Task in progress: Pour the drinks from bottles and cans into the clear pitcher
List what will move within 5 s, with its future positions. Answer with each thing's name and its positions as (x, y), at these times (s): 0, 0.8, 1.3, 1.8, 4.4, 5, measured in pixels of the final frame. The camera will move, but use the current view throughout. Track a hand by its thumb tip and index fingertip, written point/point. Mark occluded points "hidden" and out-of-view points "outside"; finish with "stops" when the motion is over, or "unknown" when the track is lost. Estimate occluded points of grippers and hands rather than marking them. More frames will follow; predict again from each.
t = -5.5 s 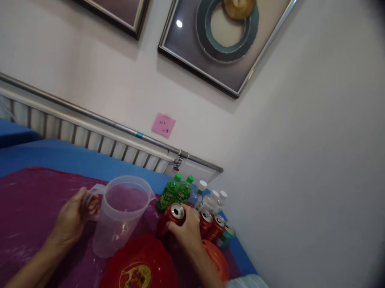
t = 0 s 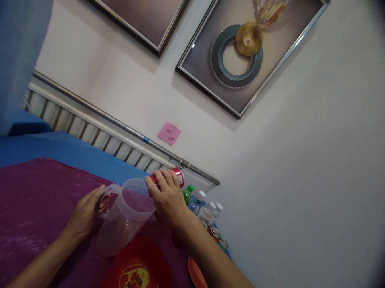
red drink can: (170, 178) (171, 175) (167, 179) (177, 197) (17, 167) (17, 167)
red drink can with black rim: (179, 239) (179, 239) (179, 239) (179, 239) (190, 220) (166, 185)
right hand: (154, 187)/(147, 176) (162, 182)/(151, 172) (161, 187)/(147, 176) (180, 209)/(190, 179) (189, 222)/(194, 205) (165, 193)/(152, 176)

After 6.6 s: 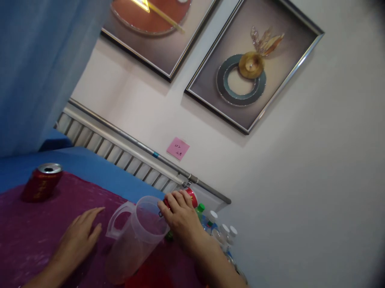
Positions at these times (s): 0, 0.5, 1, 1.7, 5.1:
red drink can with black rim: (180, 201) (180, 201) (181, 199) (183, 198) (52, 196)
left hand: (98, 220)/(103, 209) (98, 220)/(103, 211) (97, 221)/(102, 212) (96, 221)/(100, 212) (104, 207)/(103, 197)
right hand: (164, 211)/(158, 202) (163, 211)/(158, 204) (166, 209)/(159, 198) (171, 209)/(163, 197) (205, 231)/(209, 209)

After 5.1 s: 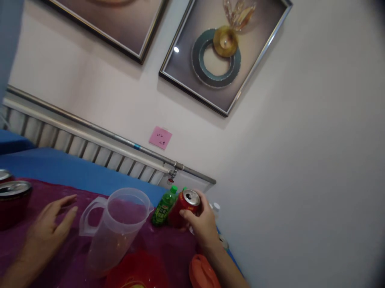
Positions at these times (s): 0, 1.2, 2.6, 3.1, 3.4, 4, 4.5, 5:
red can with yellow lettering: (185, 208) (160, 189) (159, 187) stops
left hand: (75, 207)/(75, 198) (84, 223)/(90, 213) (89, 219)/(94, 215) stops
right hand: (184, 211)/(189, 190) (148, 197)/(136, 188) (140, 198)/(131, 190) (139, 199)/(129, 192) (138, 200)/(130, 192) (136, 200)/(129, 192) (137, 200)/(129, 193) (148, 195)/(135, 184)

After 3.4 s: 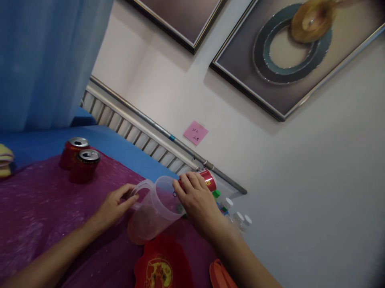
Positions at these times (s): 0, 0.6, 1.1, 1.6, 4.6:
red can with yellow lettering: (199, 183) (199, 184) (200, 184) (199, 184) (100, 179)
left hand: (140, 195)/(141, 192) (140, 195)/(141, 192) (140, 195)/(141, 193) (139, 195)/(140, 192) (140, 179)/(134, 173)
right hand: (181, 191)/(174, 181) (179, 191)/(173, 181) (180, 191)/(173, 182) (191, 189)/(181, 176) (241, 236)/(245, 226)

